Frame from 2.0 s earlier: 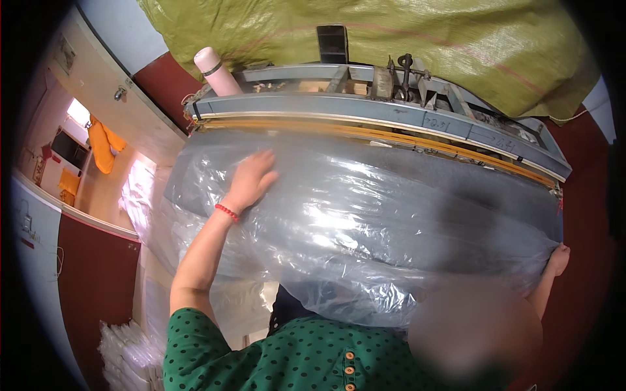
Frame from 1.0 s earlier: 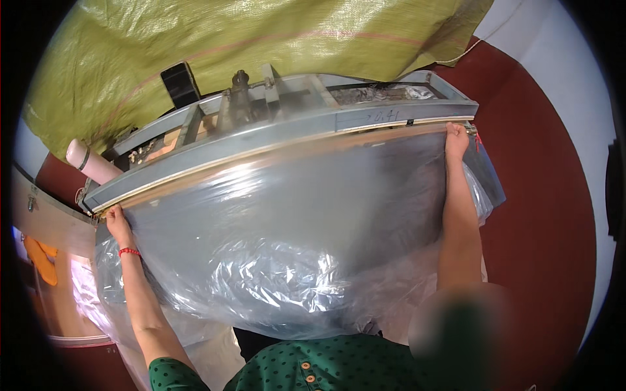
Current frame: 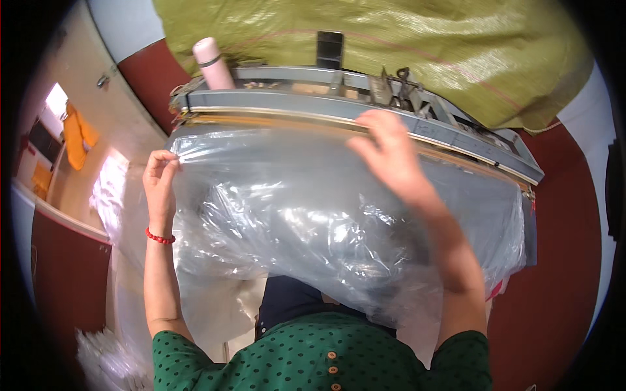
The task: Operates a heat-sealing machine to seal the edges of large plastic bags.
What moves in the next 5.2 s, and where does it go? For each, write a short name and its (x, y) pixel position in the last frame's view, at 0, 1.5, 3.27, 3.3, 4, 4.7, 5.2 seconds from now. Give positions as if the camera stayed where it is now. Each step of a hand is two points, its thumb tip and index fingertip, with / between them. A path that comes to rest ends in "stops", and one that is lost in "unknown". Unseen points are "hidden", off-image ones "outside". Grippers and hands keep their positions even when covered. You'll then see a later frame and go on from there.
large clear plastic bag: (333, 225) (393, 250) (376, 267) (376, 267) (396, 236) (381, 214) (398, 232)
left hand: (175, 162)/(175, 158) (172, 136)/(165, 127) (407, 233)/(408, 218) (409, 227)/(411, 214) (301, 132)/(305, 136) (255, 122)/(260, 123) (327, 156)/(324, 165)
right hand: (358, 137)/(364, 122) (532, 237)/(533, 243) (540, 244)/(539, 247) (543, 246)/(541, 248) (518, 194)/(516, 197) (491, 173)/(495, 173) (519, 213)/(520, 218)

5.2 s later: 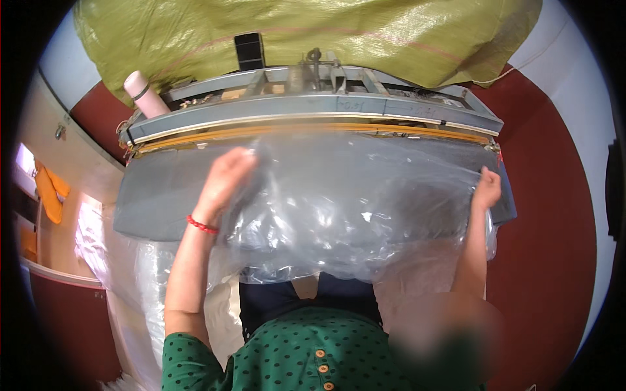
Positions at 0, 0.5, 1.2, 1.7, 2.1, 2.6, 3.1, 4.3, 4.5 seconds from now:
large clear plastic bag: (347, 215) (335, 248) (324, 236) (263, 237) (297, 225) (364, 250) (387, 248) (289, 242) (285, 234)
left hand: (252, 156)/(252, 166) (264, 192)/(268, 197) (198, 265)/(197, 264) (109, 188)/(100, 184) (131, 178)/(126, 177) (410, 271)/(417, 271) (425, 315)/(428, 313) (209, 223)/(209, 192) (184, 203)/(177, 180)
right hand: (485, 168)/(487, 174) (295, 186)/(288, 169) (394, 140)/(390, 144) (510, 182)/(511, 188) (511, 191)/(512, 192) (500, 181)/(501, 188) (501, 181)/(501, 188) (505, 182)/(507, 187) (505, 182)/(507, 187)

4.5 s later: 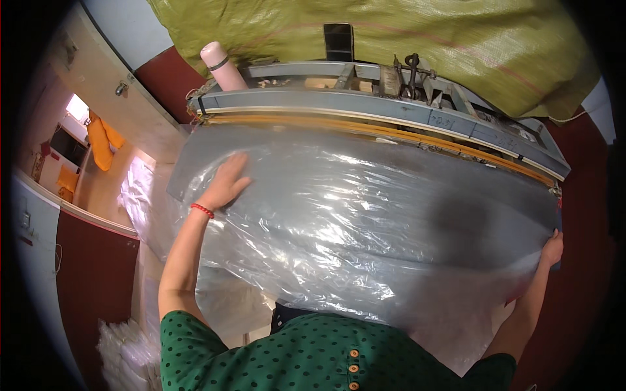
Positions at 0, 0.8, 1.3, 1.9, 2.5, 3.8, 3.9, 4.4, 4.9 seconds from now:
large clear plastic bag: (347, 235) (367, 246) (393, 220) (387, 218) (339, 226) (359, 239) (362, 232) (375, 247) (380, 246)
left hand: (250, 183)/(247, 158) (283, 145)/(281, 143) (234, 120)/(236, 125) (230, 120)/(231, 122) (182, 157)/(184, 154) (216, 143)/(211, 127) (232, 144)/(232, 126) (302, 184)/(306, 165) (300, 139)/(302, 138)
right hand: (558, 229)/(558, 235) (579, 261)/(576, 258) (543, 176)/(541, 181) (555, 186)/(556, 186) (382, 169)/(389, 174) (539, 231)/(540, 236) (540, 234)/(541, 239) (542, 270)/(542, 275) (540, 275)/(539, 280)

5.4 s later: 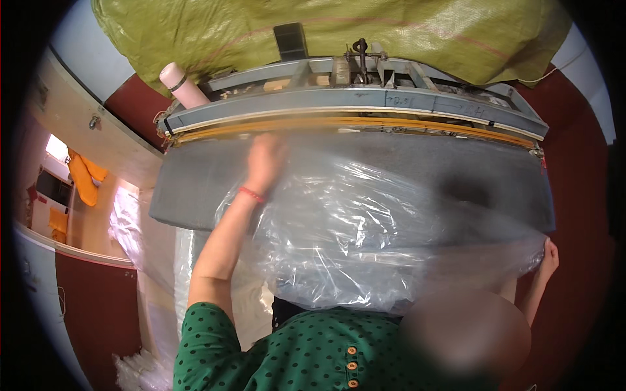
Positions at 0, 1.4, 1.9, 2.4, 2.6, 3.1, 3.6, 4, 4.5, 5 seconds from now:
large clear plastic bag: (367, 235) (362, 216) (358, 251) (352, 255) (359, 250) (322, 256) (317, 223) (359, 229) (390, 247) (372, 244)
left hand: (282, 145)/(278, 142) (214, 150)/(205, 146) (263, 187)/(279, 185) (326, 276)/(327, 247) (310, 260)/(313, 247) (141, 255)/(139, 247) (180, 181)/(166, 171) (161, 171)/(161, 166) (406, 313)/(408, 310) (313, 298)/(317, 276)
right hand: (549, 240)/(547, 238) (515, 160)/(514, 166) (472, 166)/(471, 157) (361, 143)/(354, 149) (452, 122)/(440, 126) (529, 146)/(522, 147) (543, 194)/(544, 199) (540, 186)/(542, 194) stops

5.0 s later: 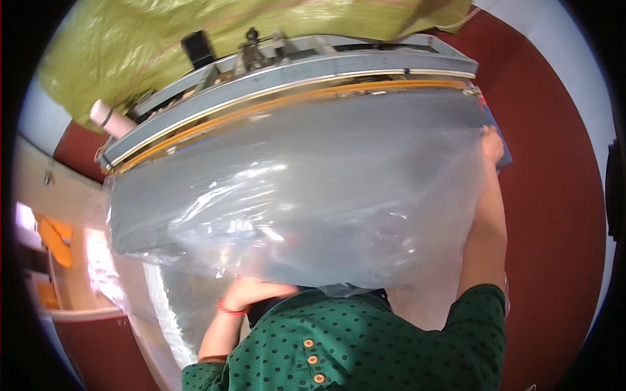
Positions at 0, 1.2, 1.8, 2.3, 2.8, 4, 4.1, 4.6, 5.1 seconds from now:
large clear plastic bag: (313, 220) (284, 224) (252, 205) (263, 214) (278, 211) (296, 184) (297, 189) (255, 204) (325, 223)
left hand: (266, 286)/(264, 264) (195, 279)/(200, 273) (99, 194)/(92, 175) (147, 210)/(143, 209) (187, 167)/(180, 160) (138, 161)/(140, 164) (141, 157)/(141, 158) (114, 194)/(111, 193) (178, 249)/(167, 231)
right hand: (487, 127)/(491, 133) (490, 127)/(493, 132) (491, 129)/(494, 135) (491, 128)/(493, 135) (532, 140)/(526, 138) (465, 87)/(465, 90) (467, 89)/(467, 91) (280, 128)/(284, 124) (465, 132)/(471, 136)

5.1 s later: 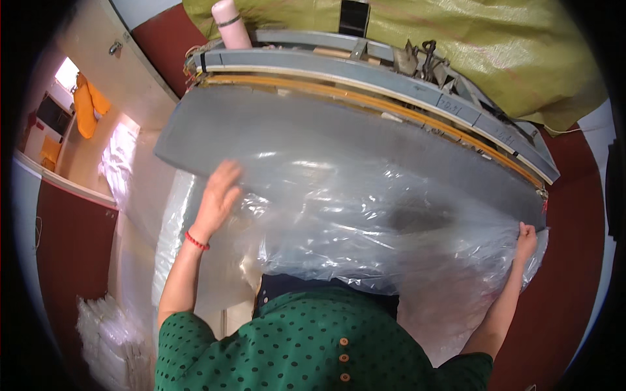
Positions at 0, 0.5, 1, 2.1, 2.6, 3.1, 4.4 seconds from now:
large clear plastic bag: (372, 235) (370, 235) (359, 224) (388, 194) (392, 201) (408, 228) (444, 344)
left hand: (242, 192)/(239, 168) (267, 205)/(266, 197) (240, 136)/(234, 127) (247, 80)/(246, 85) (238, 79)/(238, 82) (210, 178)/(208, 171) (259, 198)/(261, 199)
right hand: (523, 222)/(525, 229) (526, 223)/(527, 230) (525, 223)/(526, 232) (522, 171)/(520, 176) (532, 181)/(532, 180) (514, 296)/(514, 296) (504, 390)/outside

